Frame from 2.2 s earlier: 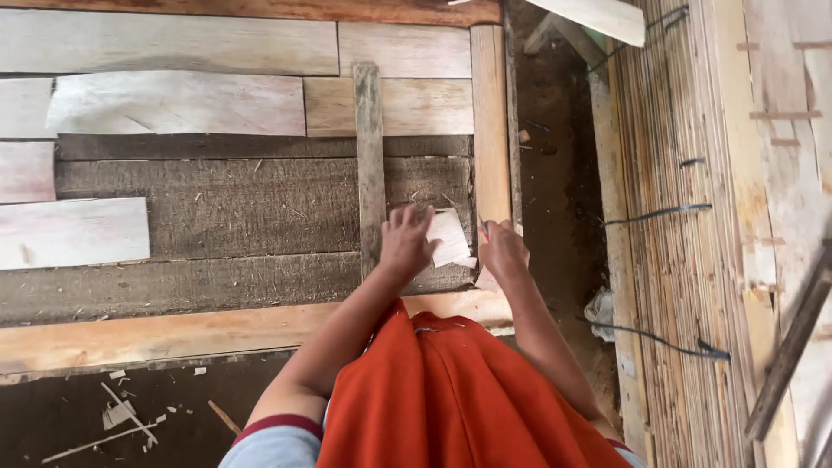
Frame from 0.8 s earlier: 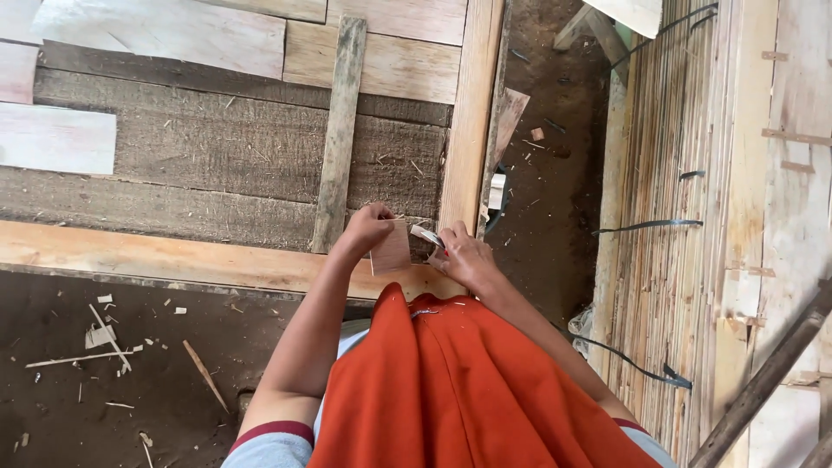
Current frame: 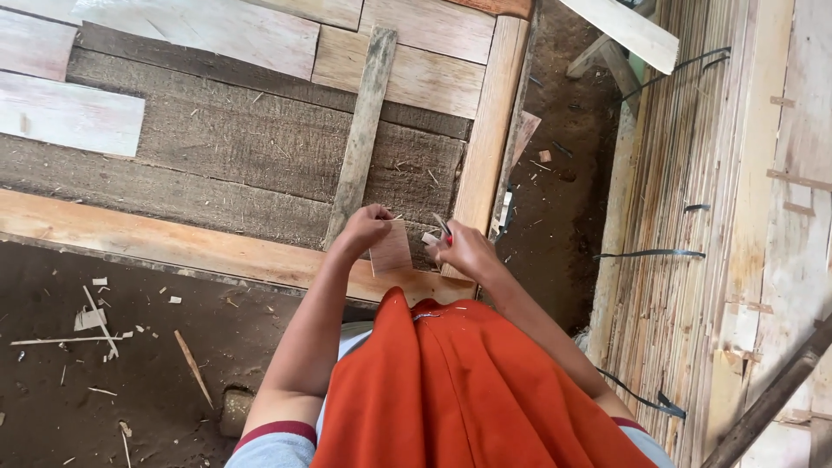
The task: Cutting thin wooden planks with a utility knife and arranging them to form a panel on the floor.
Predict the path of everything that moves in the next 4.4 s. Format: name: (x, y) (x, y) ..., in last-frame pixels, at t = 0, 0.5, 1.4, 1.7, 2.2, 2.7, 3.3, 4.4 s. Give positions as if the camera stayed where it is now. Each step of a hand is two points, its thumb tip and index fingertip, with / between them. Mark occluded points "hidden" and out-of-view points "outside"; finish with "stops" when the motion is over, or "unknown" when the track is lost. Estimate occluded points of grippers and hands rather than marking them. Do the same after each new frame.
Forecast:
red utility knife: (445, 233) (423, 218) (559, 184) (529, 199) (525, 27) (539, 4) (565, 58) (363, 207)
long pale veneer strip: (621, 29) (621, 29) (621, 29) (621, 29) (621, 29) outside outside (288, 146)
small square veneer offcut: (390, 248) (386, 247) (516, 209) hidden hidden hidden hidden (523, 232)
tiny veneer scraps: (430, 241) (470, 221) (541, 186) hidden hidden hidden hidden hidden
left hand: (391, 230)/(395, 225) (384, 227)/(388, 222) (525, 198)/(523, 182) (539, 151)/(540, 147) outside outside outside (348, 154)/(360, 156)
right hand: (435, 262)/(440, 249) (419, 240)/(428, 231) (542, 205)/(559, 191) (529, 159)/(537, 157) outside outside (575, 29)/(585, 28) (352, 215)/(364, 209)

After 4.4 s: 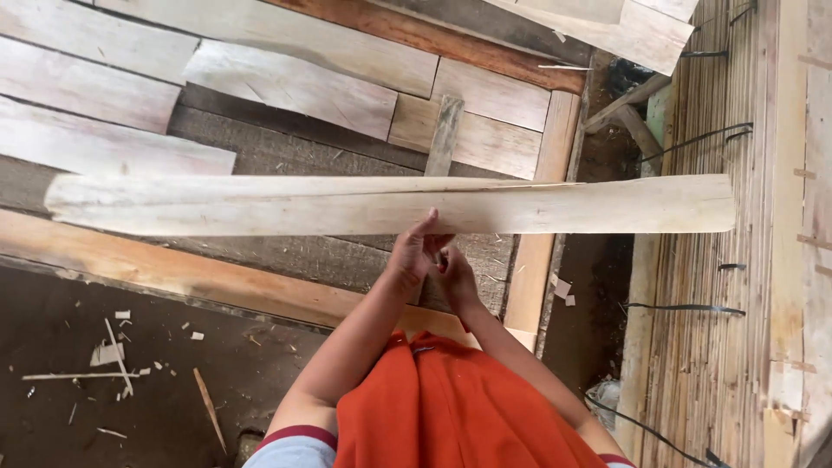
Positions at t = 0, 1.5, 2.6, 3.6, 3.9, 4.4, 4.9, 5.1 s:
red utility knife: (439, 260) (510, 273) (507, 280) (466, 264) (506, 281) (483, 272) stops
long pale veneer strip: (390, 205) (388, 216) (402, 217) (408, 217) (420, 220) stops
grey wooden straightedge slat: (439, 162) (498, 196) (491, 213) (469, 218) stops
left hand: (436, 212)/(442, 213) (472, 238)/(469, 269) (459, 228)/(463, 198) (468, 244)/(475, 214) (471, 250)/(473, 213) stops
right hand: (429, 268)/(439, 262) (491, 251)/(502, 257) (486, 255)/(492, 254) (474, 282)/(487, 238) (491, 262)/(501, 255) (474, 281)/(479, 272) stops

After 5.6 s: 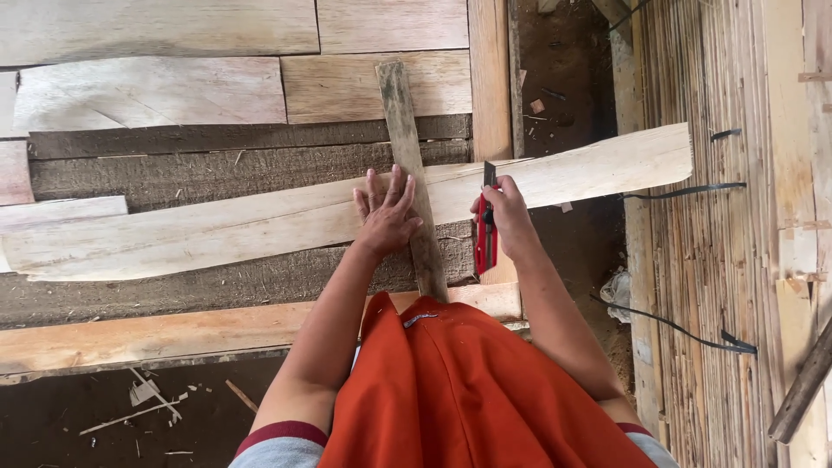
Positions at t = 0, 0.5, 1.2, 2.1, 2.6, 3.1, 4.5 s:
red utility knife: (486, 224) (467, 237) (477, 216) (447, 235) (453, 265) (439, 247) (447, 244)
right hand: (485, 190)/(481, 189) (447, 228)/(454, 214) (469, 187)/(469, 186) (426, 187)/(429, 186) (428, 209)/(433, 209) (438, 255)/(439, 251) (420, 193)/(427, 193)

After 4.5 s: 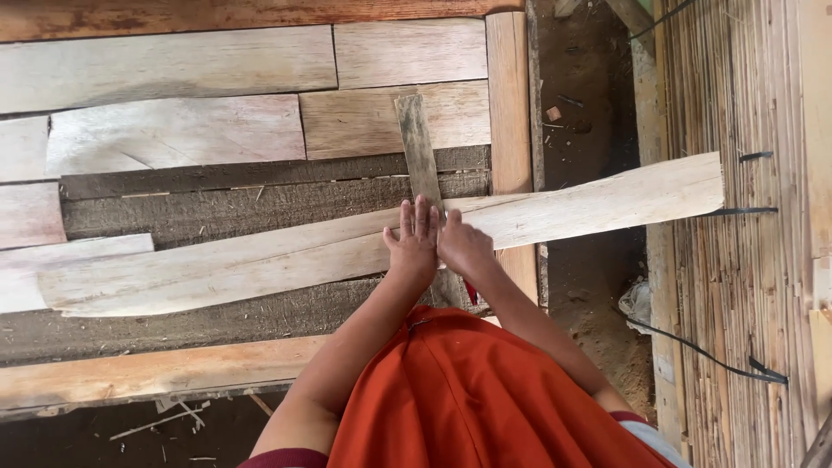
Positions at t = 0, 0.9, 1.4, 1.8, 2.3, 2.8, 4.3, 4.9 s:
red utility knife: (467, 282) (462, 281) (467, 276) (465, 275) (471, 305) (453, 246) (465, 246) (461, 227)
right hand: (439, 233)/(446, 230) (464, 292)/(465, 292) (443, 225)/(450, 221) (439, 222)/(448, 219) (450, 251)/(453, 246) (448, 253)/(455, 250) (461, 267)/(466, 247) (454, 232)/(459, 232)

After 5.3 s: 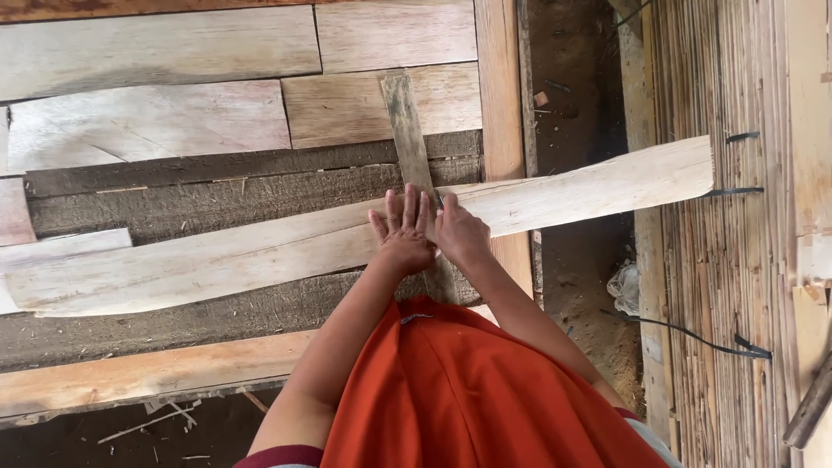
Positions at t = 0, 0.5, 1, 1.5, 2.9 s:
red utility knife: (443, 205) (462, 273) (464, 278) hidden (464, 268)
right hand: (438, 215)/(444, 216) (436, 212)/(441, 212) (434, 219)/(436, 216) (447, 255)/(449, 250) (432, 213)/(439, 211)

